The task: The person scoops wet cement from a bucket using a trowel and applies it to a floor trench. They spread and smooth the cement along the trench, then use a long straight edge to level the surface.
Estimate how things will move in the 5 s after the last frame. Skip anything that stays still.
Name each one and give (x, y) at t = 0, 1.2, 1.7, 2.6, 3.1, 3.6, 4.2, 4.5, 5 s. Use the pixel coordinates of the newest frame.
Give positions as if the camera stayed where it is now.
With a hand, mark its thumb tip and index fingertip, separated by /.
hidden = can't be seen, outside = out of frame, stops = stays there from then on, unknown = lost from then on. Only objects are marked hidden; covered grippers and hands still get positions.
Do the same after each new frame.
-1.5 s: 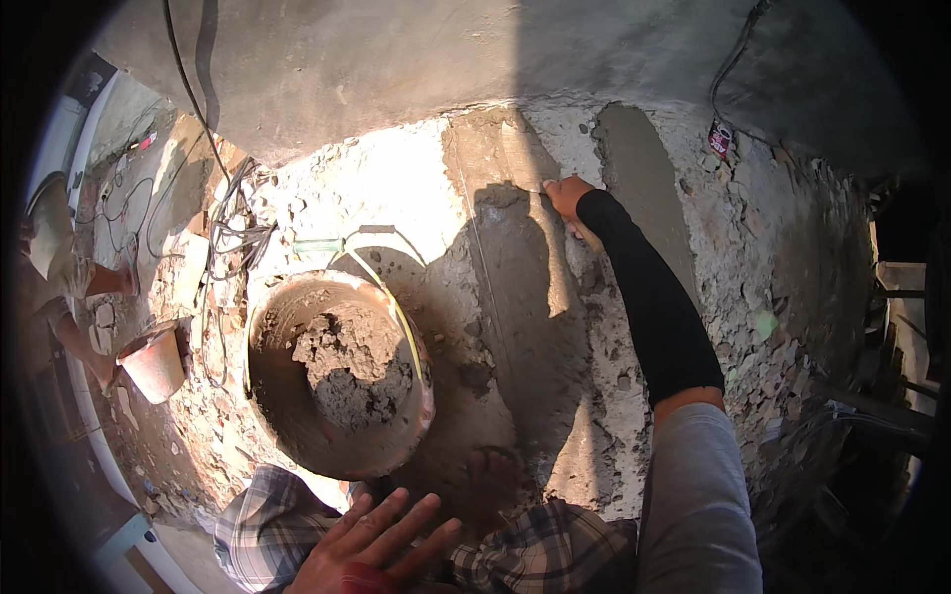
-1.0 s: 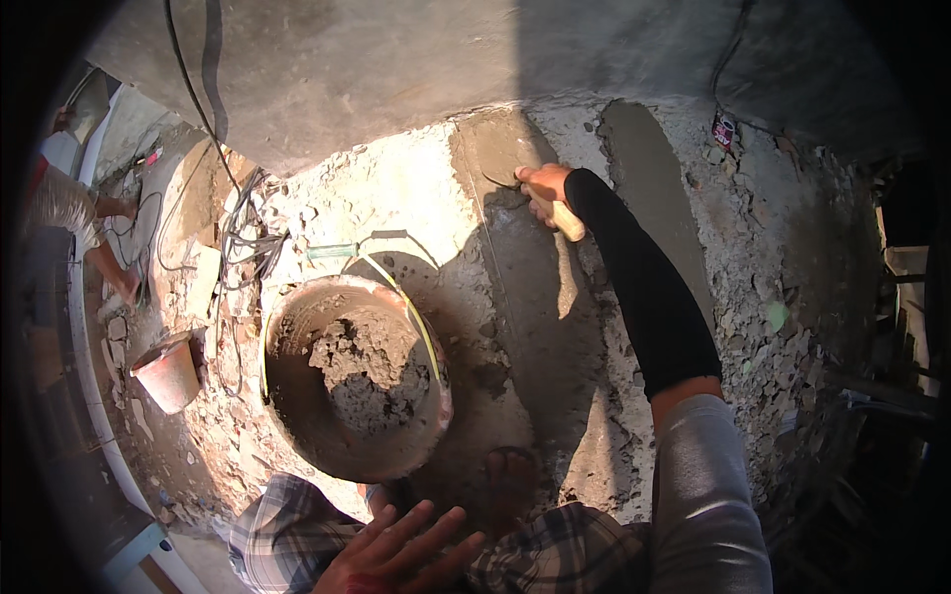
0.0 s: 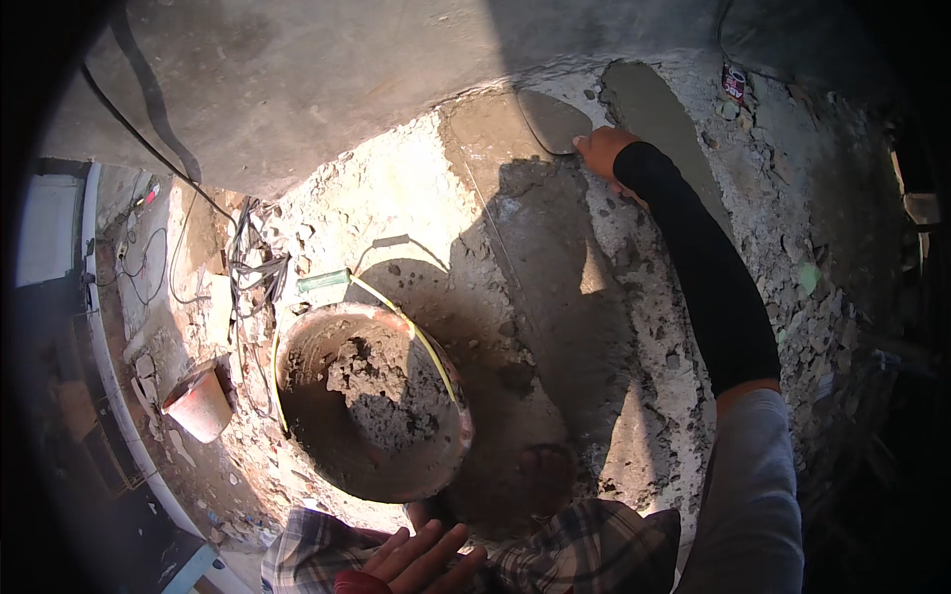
metal trowel with wooden handle: (562, 137) (512, 154) (488, 151) (528, 187) (519, 149) (558, 183) (591, 337) (472, 374) (457, 467)
cement bucket with yellow handle: (373, 401) (373, 401) (373, 401) (373, 401) (373, 401) (373, 401) (372, 377) (440, 391) (447, 414)
left hand: outside/(454, 539) (434, 583)/(455, 528) (451, 588)/(476, 536) unknown
right hand: (569, 149)/(576, 151) (525, 156)/(547, 169) (520, 143)/(543, 152) (556, 182)/(574, 202) (539, 148)/(556, 169) (581, 203)/(601, 229) (637, 374)/(654, 368) (543, 417)/(545, 398) (482, 485)/(495, 472)

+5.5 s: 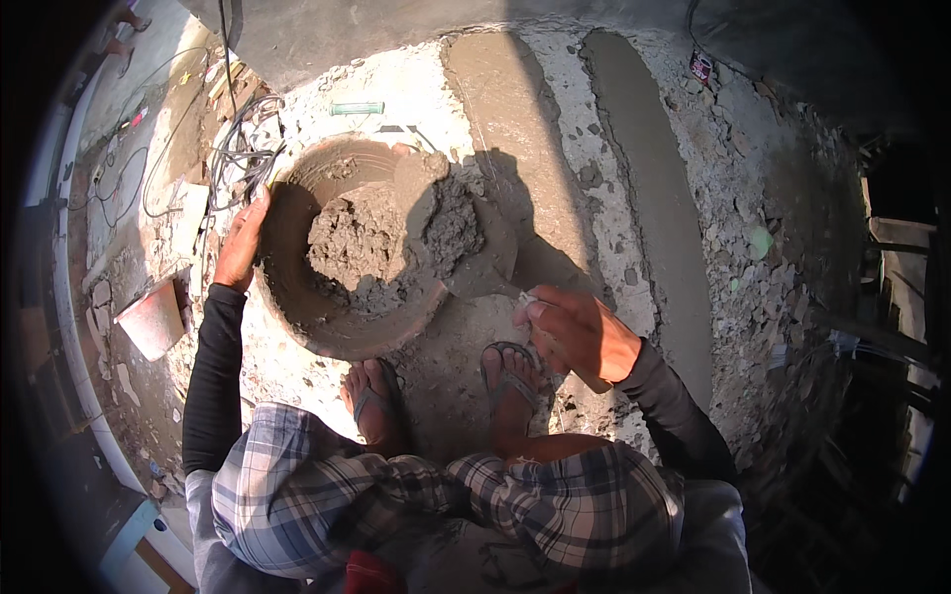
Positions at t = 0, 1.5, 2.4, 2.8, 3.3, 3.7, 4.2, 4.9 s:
metal trowel with wooden handle: (470, 261) (535, 164) (511, 82) (546, 212) (555, 181) (514, 58) (571, 294) (418, 225)
cement bucket with yellow handle: (357, 248) (350, 240) (350, 240) (350, 240) (350, 240) (350, 240) (350, 240) (415, 258)
left hand: (264, 197)/(269, 192) (349, 404)/(265, 308) (379, 433)/(316, 327) (363, 426)/(329, 315) (418, 447)/(356, 332) (373, 469)/(299, 358) (194, 217)/(207, 202) (345, 210)/(332, 187)
right hand: (529, 312)/(524, 323) (568, 167)/(576, 170) (545, 90)/(549, 92) (582, 223)/(590, 221) (592, 186)/(600, 175) (537, 66)/(547, 65) (607, 303)/(612, 297) (471, 268)/(470, 249)

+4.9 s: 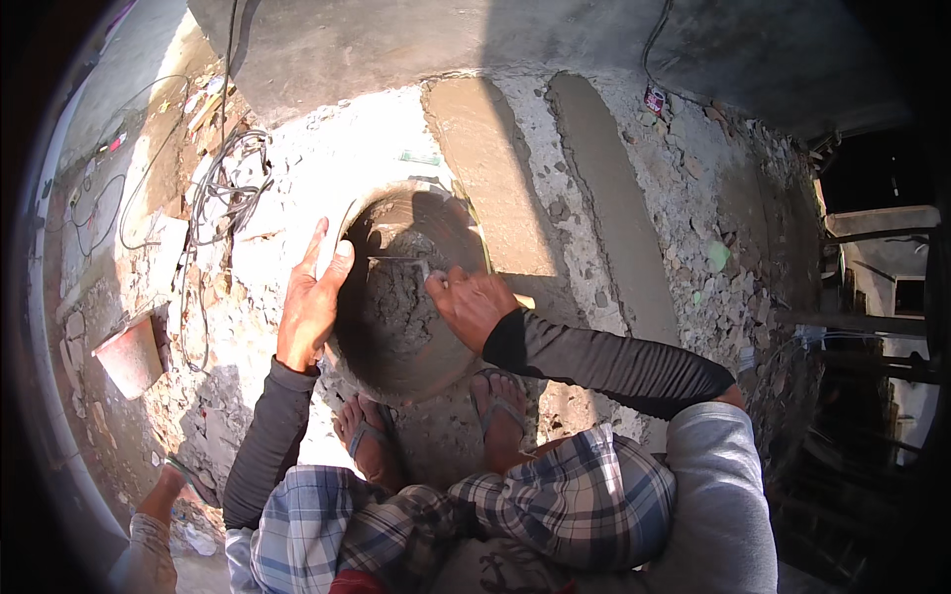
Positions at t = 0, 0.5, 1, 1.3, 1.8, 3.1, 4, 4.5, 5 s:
metal trowel with wooden handle: (407, 261) (478, 329) (403, 354) (514, 318) (605, 343) (583, 381) (574, 386) (569, 339) (567, 357)
cement bucket with yellow handle: (407, 291) (427, 320) (390, 290) (315, 283) (315, 289) (302, 297) (305, 293) (307, 291) (301, 286)
left hand: (346, 245)/(326, 224) (427, 308)/(415, 264) (313, 250)/(301, 245) (228, 259)/(234, 247) (232, 261)/(241, 254) (219, 267)/(225, 259) unknown
right hand: (457, 299)/(456, 281) (494, 356)/(505, 346) (442, 400)/(441, 390) (543, 376)/(538, 365) (625, 384)/(631, 375) (616, 384)/(624, 372) (608, 393)/(617, 390) (607, 348)/(607, 333) (602, 362)/(601, 347)

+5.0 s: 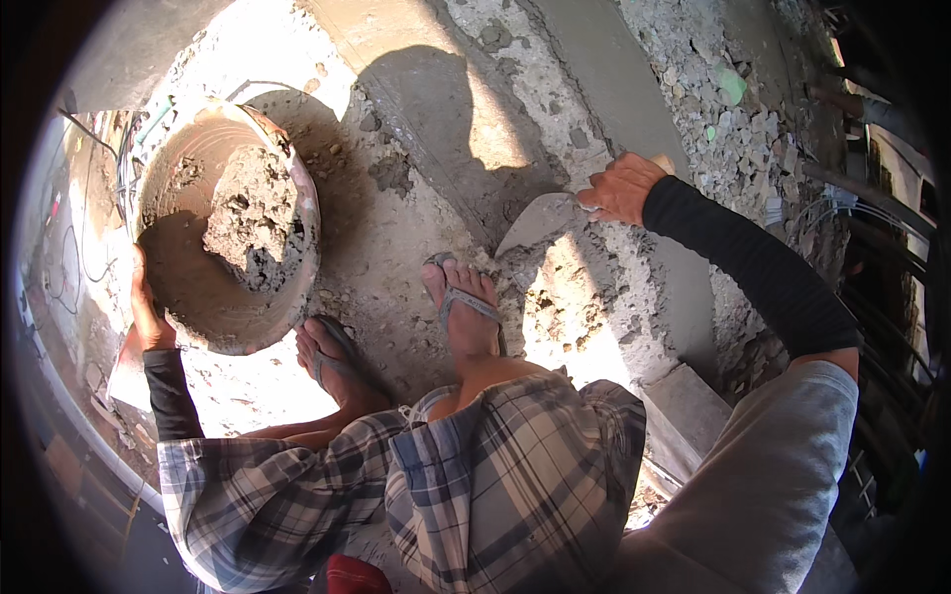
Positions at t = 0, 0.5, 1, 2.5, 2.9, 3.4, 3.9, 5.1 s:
metal trowel with wooden handle: (550, 217) (496, 243) (507, 243) (468, 77) (512, 187) (507, 113) (554, 242) (323, 273)
cement bucket with yellow handle: (226, 229) (219, 235) (219, 229) (247, 233) (230, 244) (217, 251) (234, 241) (301, 197)
left hand: (136, 268)/(139, 247) (131, 266)/(140, 247) (131, 255)/(148, 235) (141, 266)/(148, 254) (133, 279)/(135, 263) (131, 286)/(135, 265) (141, 277)/(147, 255) (181, 212)/(186, 190)
right hand: (598, 220)/(594, 199) (511, 293)/(523, 289) (510, 302)/(521, 300) (488, 102)/(489, 125) (557, 189)/(560, 175) (551, 110)/(545, 96) (599, 255)/(600, 246) (368, 293)/(381, 269)

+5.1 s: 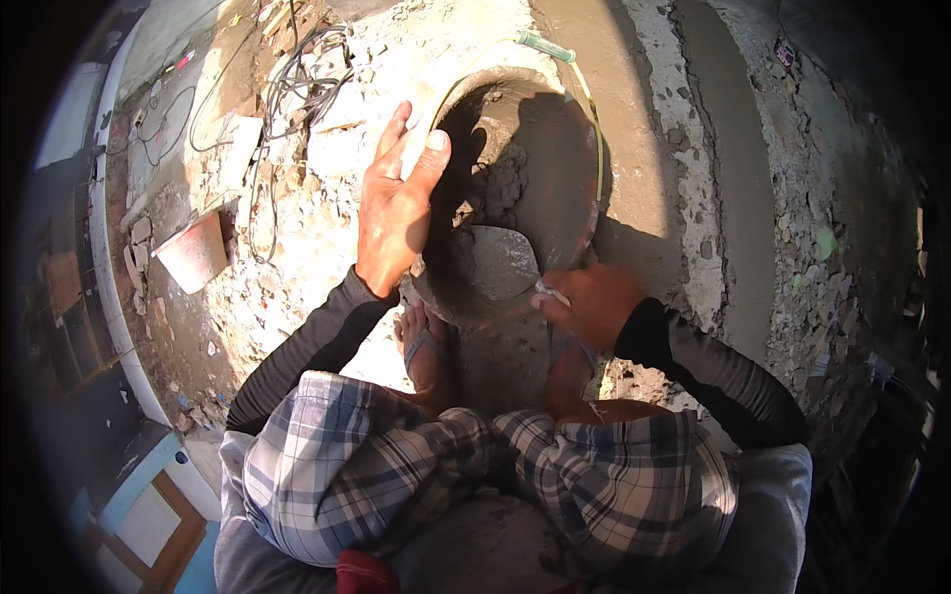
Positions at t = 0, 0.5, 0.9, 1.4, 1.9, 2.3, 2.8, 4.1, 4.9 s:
metal trowel with wooden handle: (505, 267) (590, 191) (677, 167) (654, 127) (605, 32) (631, 109) (620, 109) (637, 95) (568, 20)
cement bucket with yellow handle: (502, 193) (433, 164) stops
left hand: (449, 142)/(432, 123) (314, 114)/(326, 112) (304, 328)/(284, 134) (577, 405)/(551, 294) (520, 374)/(543, 268) (532, 376)/(554, 257) (484, 374)/(537, 298) (474, 373)/(545, 269) (526, 350)/(547, 264)
right hand: (544, 303)/(554, 289) (635, 265)/(634, 260) (697, 200)/(705, 200) (703, 148)/(709, 141) (649, 44)/(653, 43) (676, 119)/(677, 118) (667, 120)/(673, 110) (675, 106)/(686, 104) (566, 30)/(570, 45)

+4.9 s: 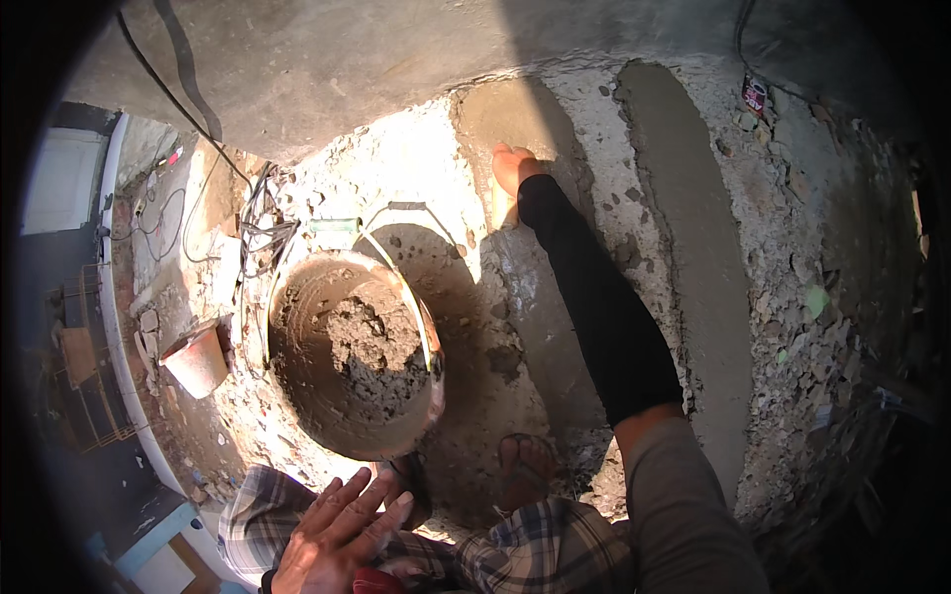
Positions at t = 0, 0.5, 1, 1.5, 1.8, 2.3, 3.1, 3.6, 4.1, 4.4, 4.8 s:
metal trowel with wooden handle: (498, 131) (531, 189) (545, 240) (616, 408) (551, 219) (609, 362) (501, 149) (573, 293) (594, 397) (613, 419) (632, 500)
left hand: (382, 552)/(400, 495) (379, 564)/(401, 518) (376, 559)/(383, 513) (176, 415)/(187, 365) (237, 387)/(235, 344) (199, 389)/(208, 367) (211, 461)/(217, 452) (197, 430)/(197, 405) (193, 302)/(212, 270) (266, 224)/(286, 211) (279, 219)/(300, 212)
right hand: (494, 146)/(505, 157) (546, 213)/(557, 218) (572, 249)/(579, 246) (657, 427)/(663, 416) (559, 257)/(564, 255) (595, 411)/(594, 406) (483, 179)/(502, 174) (538, 317)/(544, 310) (569, 427)/(576, 417) (584, 471)/(591, 468) (595, 521)/(601, 518)

